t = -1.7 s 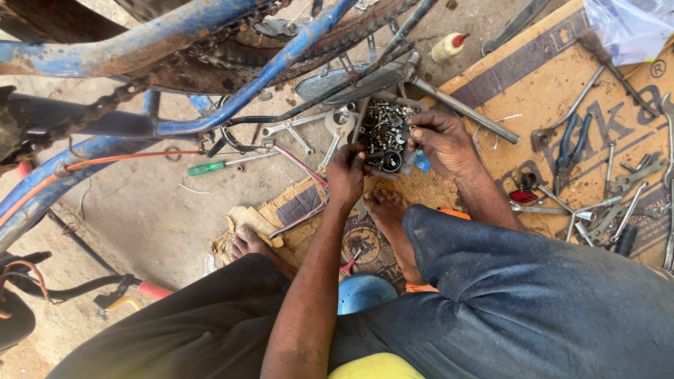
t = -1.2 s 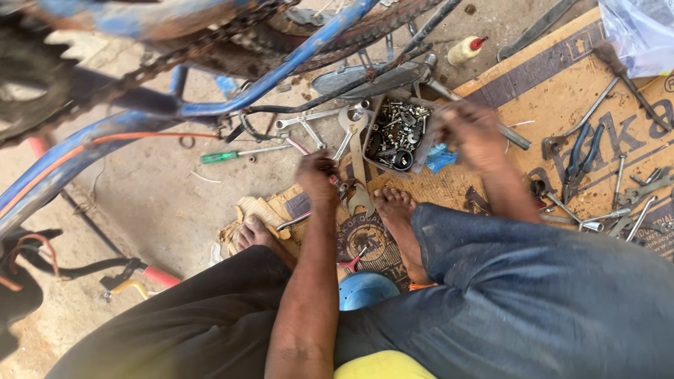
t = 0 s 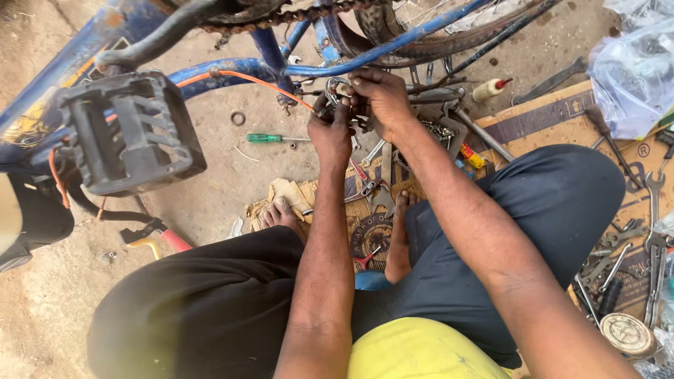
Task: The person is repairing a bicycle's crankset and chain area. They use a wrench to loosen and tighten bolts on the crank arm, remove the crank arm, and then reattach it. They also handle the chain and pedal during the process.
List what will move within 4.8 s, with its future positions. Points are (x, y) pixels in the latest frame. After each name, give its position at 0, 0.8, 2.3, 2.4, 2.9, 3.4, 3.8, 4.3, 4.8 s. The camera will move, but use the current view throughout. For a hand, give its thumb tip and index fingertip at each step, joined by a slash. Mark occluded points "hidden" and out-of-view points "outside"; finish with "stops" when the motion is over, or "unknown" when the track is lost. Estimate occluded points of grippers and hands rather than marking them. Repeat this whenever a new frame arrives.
curved black metal bracket: (331, 97) (330, 104) (334, 96) (335, 96) (349, 95) (351, 91) (331, 83) hidden hidden
left hand: (342, 102)/(328, 94) (345, 105)/(331, 95) (355, 99)/(330, 89) (355, 97)/(331, 89) (328, 91)/(328, 83) (314, 75)/(325, 74) (310, 75)/(322, 69) (314, 76)/(323, 64) (327, 72)/(327, 56)
right hand: (355, 82)/(352, 79) (337, 92)/(334, 85) (351, 87)/(348, 79) (356, 86)/(354, 79) (381, 90)/(377, 86) (388, 75)/(384, 74) (341, 79)/(342, 73) (328, 82)/(335, 74) (339, 77)/(343, 67)

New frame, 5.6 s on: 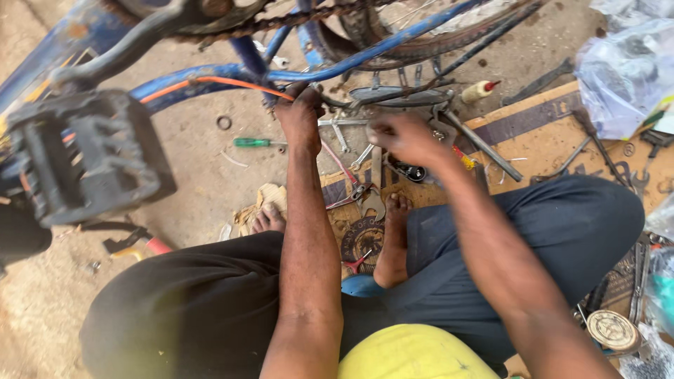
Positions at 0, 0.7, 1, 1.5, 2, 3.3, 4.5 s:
metal-handled hammer: (480, 144) (480, 144) (520, 108) hidden (83, 155) (345, 194) (243, 147)
curved black metal bracket: (331, 101) (327, 95) (323, 93) (348, 88) (345, 87) (336, 84) hidden
left hand: (312, 88)/(315, 82) (300, 78)/(306, 75) (302, 77)/(311, 73) (322, 71)/(325, 61) (324, 71)/(322, 61) (317, 61)/(317, 57) (328, 65)/(319, 63)
right hand: (373, 139)/(375, 131) (472, 149)/(472, 146) (515, 123)/(519, 115) (476, 156)/(473, 107) (372, 109)/(370, 69) (364, 197)/(371, 202) (352, 134)/(364, 95)

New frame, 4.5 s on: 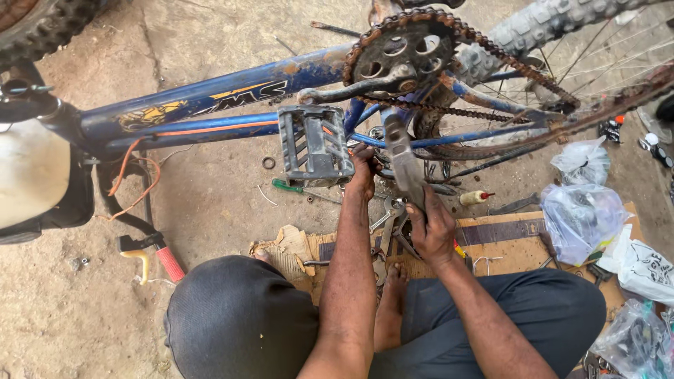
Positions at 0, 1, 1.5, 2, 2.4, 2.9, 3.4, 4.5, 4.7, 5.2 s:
metal-handled hammer: (411, 177) (394, 235) (347, 224) (337, 225) stops
left hand: (372, 152)/(366, 149) (374, 147)/(378, 143) (378, 148)/(378, 148) (373, 148)/(379, 144) (376, 150)/(379, 136) (377, 151)/(382, 135) (373, 150)/(381, 135) (377, 152)/(381, 146) stops
right hand: (410, 200)/(425, 176) (374, 253)/(377, 252) (351, 269)/(352, 274) (384, 205)/(375, 210) (387, 154)/(376, 148) (390, 175)/(384, 167) (409, 203)/(414, 185) (383, 132)/(383, 128) (381, 133)/(378, 131) (390, 143)/(385, 134)

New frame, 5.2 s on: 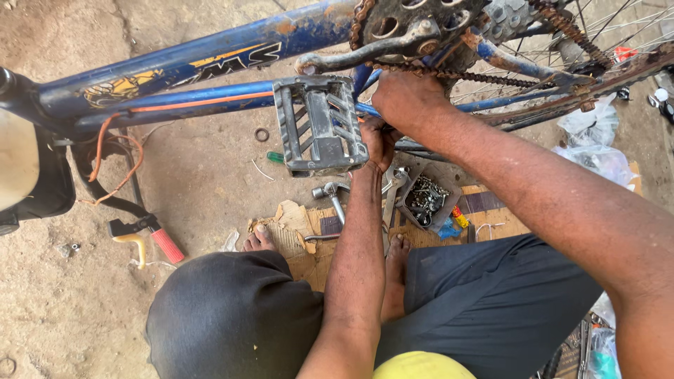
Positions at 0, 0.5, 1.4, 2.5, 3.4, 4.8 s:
right hand: (404, 112)/(399, 101) (400, 105)/(395, 91) (400, 104)/(400, 95) (398, 108)/(395, 93) (394, 100)/(396, 92) (404, 200)/(399, 188)

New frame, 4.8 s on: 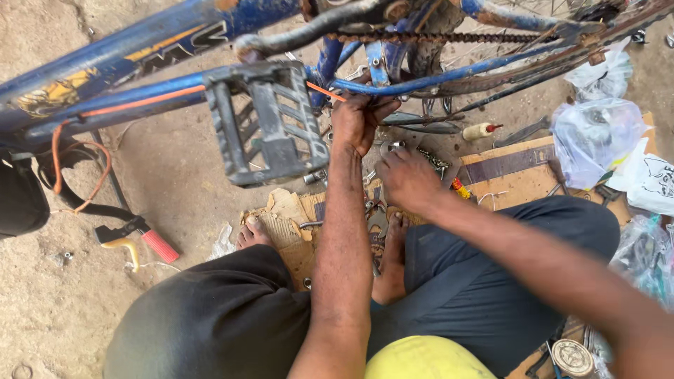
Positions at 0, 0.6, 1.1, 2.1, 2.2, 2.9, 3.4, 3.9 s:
small silver wrench: (371, 177) (385, 152) (397, 132) (388, 81) (372, 70) (350, 66) (357, 65) (354, 72)
left hand: (368, 96)/(370, 75) (365, 98)/(374, 96) (369, 95)/(373, 77) (376, 92)/(380, 77) (376, 99)/(368, 93) (367, 113)/(371, 111) (377, 114)/(380, 113) (372, 105)/(366, 105)
right hand: (392, 180)/(386, 167) (379, 180)/(376, 176) (402, 157)/(395, 160) (379, 103)/(370, 105) (359, 84)/(349, 86) (337, 88)/(327, 91) (344, 81)/(334, 85) (341, 87)/(330, 94)

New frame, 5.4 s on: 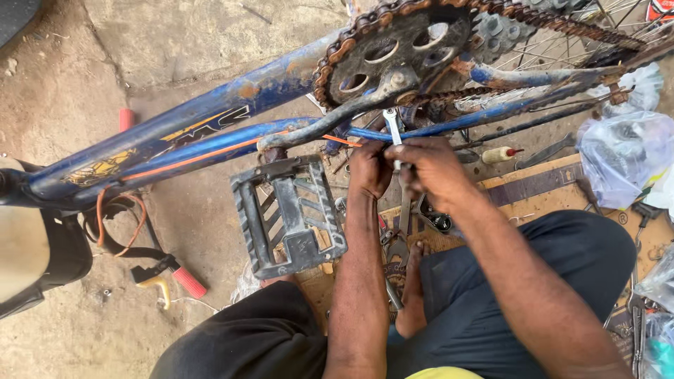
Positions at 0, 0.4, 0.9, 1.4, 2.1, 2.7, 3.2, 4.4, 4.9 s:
small silver wrench: (395, 137) (379, 152) (362, 143) (369, 126) (373, 151) (393, 142) (374, 157) (395, 142) (378, 151)
left hand: (381, 134)/(386, 124) (382, 131)/(387, 118) (383, 140)/(380, 130) (381, 148)/(380, 134) (382, 139)/(382, 121) (377, 135)/(388, 128) (377, 138)/(385, 129) (385, 139)/(390, 128) (386, 142)/(384, 129)
right hand: (386, 150)/(379, 157) (381, 166)/(372, 169) (365, 151)/(357, 160) (354, 146)/(342, 151) (377, 159)/(367, 163) (394, 162)/(385, 168) (385, 159)/(376, 168) (397, 161)/(388, 165) (378, 162)/(372, 169)

